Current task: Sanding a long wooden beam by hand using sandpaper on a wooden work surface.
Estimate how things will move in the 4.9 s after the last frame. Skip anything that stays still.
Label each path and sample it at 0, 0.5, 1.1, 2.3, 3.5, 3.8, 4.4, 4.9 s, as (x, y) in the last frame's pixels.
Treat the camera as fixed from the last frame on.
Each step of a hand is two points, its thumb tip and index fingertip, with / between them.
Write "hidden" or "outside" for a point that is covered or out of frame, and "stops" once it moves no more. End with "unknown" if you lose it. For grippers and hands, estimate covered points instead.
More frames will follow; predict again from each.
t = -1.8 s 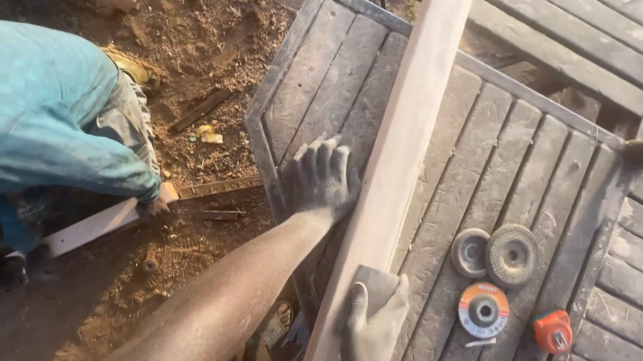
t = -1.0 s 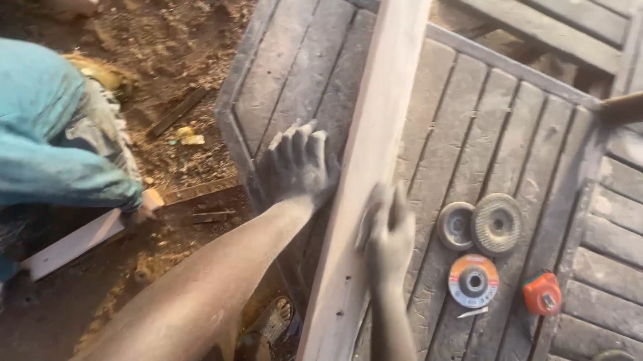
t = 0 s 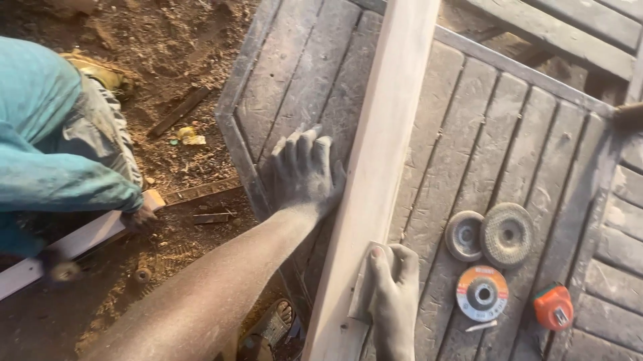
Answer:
folded gray-brown sandpaper: (370, 277) (384, 236) (382, 234) (371, 195) (367, 202) (356, 253) (369, 201) (383, 172)
right hand: (380, 241)/(385, 242) (387, 219)/(395, 224) (376, 213)/(412, 210) (320, 227)/(349, 188) (342, 223)/(344, 196) (326, 265)/(333, 238) (351, 243)/(349, 187) (348, 190)/(368, 158)

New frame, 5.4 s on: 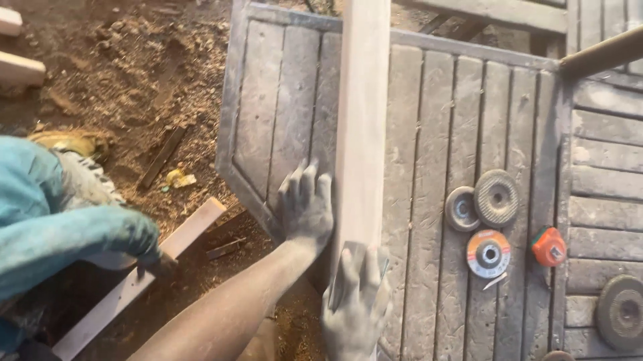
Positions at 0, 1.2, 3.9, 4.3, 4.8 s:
folded gray-brown sandpaper: (360, 263) (361, 255) (374, 232) (386, 151) (377, 355)
left hand: (324, 193)/(327, 178) (328, 192)/(338, 179) (415, 279)/(376, 224) (407, 185)/(380, 144) (373, 356)/(369, 318)
right hand: (335, 284)/(348, 251) (336, 261)/(348, 243) (341, 252)/(336, 219) (370, 171)/(361, 139) (363, 360)/(361, 357)

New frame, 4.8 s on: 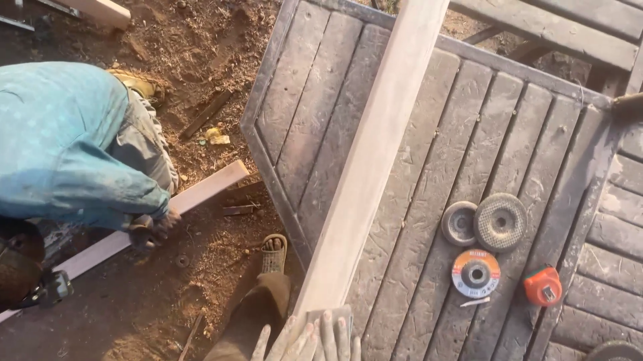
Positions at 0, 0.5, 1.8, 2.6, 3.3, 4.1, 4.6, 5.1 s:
folded gray-brown sandpaper: (330, 323) (414, 40) (384, 77) (422, 0) outside outside outside outside
left hand: (324, 321)/(330, 288) (414, 76)/(407, 32) (356, 55)/(362, 43) outside outside (385, 2)/(382, 12) (387, 5)/(381, 12) (387, 9)/(384, 13)
right hand: (318, 326)/(316, 321) (403, 67)/(397, 35) (369, 99)/(367, 70) (416, 27)/outside outside outside outside outside

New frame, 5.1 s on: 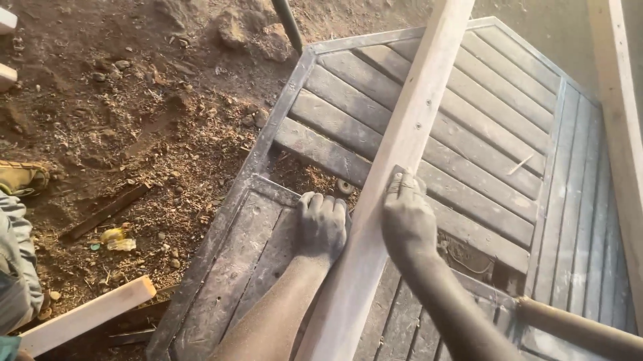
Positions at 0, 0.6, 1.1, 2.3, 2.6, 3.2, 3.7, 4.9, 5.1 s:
folded gray-brown sandpaper: (405, 185) (411, 175) (403, 181) (399, 207) (367, 302) (375, 271) (357, 338) (349, 329) (363, 284)
right hand: (398, 201)/(397, 179) (409, 185)/(413, 163) (391, 198)/(392, 169) (396, 226)/(395, 198) (361, 321)/(351, 290) (366, 297)/(361, 259) outside/(351, 323) (349, 357)/(335, 312) (359, 318)/(349, 271)

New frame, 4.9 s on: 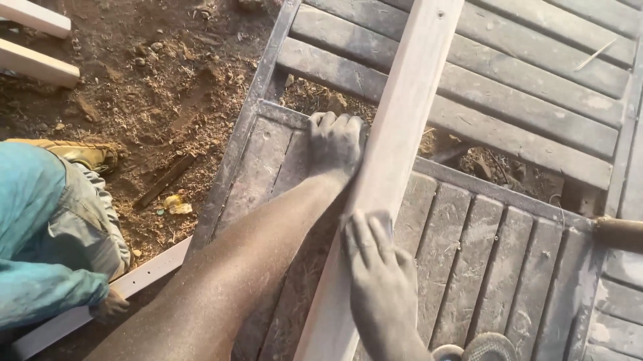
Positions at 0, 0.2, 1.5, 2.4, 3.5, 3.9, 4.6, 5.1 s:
folded gray-brown sandpaper: (369, 233) (383, 189) outside (357, 295) (343, 351) outside outside outside
left hand: (350, 120)/(356, 129) (354, 118)/(356, 129) (322, 228)/(346, 199) (305, 266)/(327, 243) (301, 298)/(307, 270) (290, 306)/(299, 272) (284, 306)/(296, 278) (304, 310)/(296, 275)
right hand: (372, 261)/(351, 214) (383, 226)/(366, 175) outside (330, 314)/(345, 285) (305, 359)/(329, 330) outside outside (282, 360)/(307, 335)

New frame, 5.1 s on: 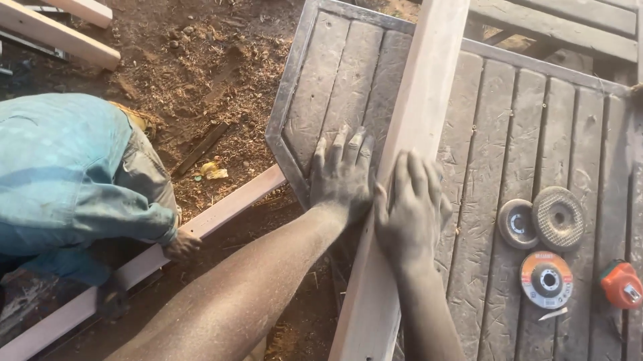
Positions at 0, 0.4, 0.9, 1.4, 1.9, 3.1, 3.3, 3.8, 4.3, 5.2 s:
folded gray-brown sandpaper: (416, 176) outside (363, 355) outside outside outside (403, 353) outside outside outside
left hand: (377, 178)/(371, 135) (365, 164)/(373, 136) (361, 165)/(369, 137) (365, 165)/(371, 136) (349, 192)/(363, 166) (356, 201)/(354, 174) (354, 201)/(356, 174) (352, 200)/(354, 175) (344, 196)/(354, 175) (348, 196)/(354, 173)
right hand: (376, 186)/(399, 156) outside/(354, 341) outside/(342, 334) outside outside outside (385, 343)/(430, 352) (380, 360)/outside (379, 346)/(416, 350) outside

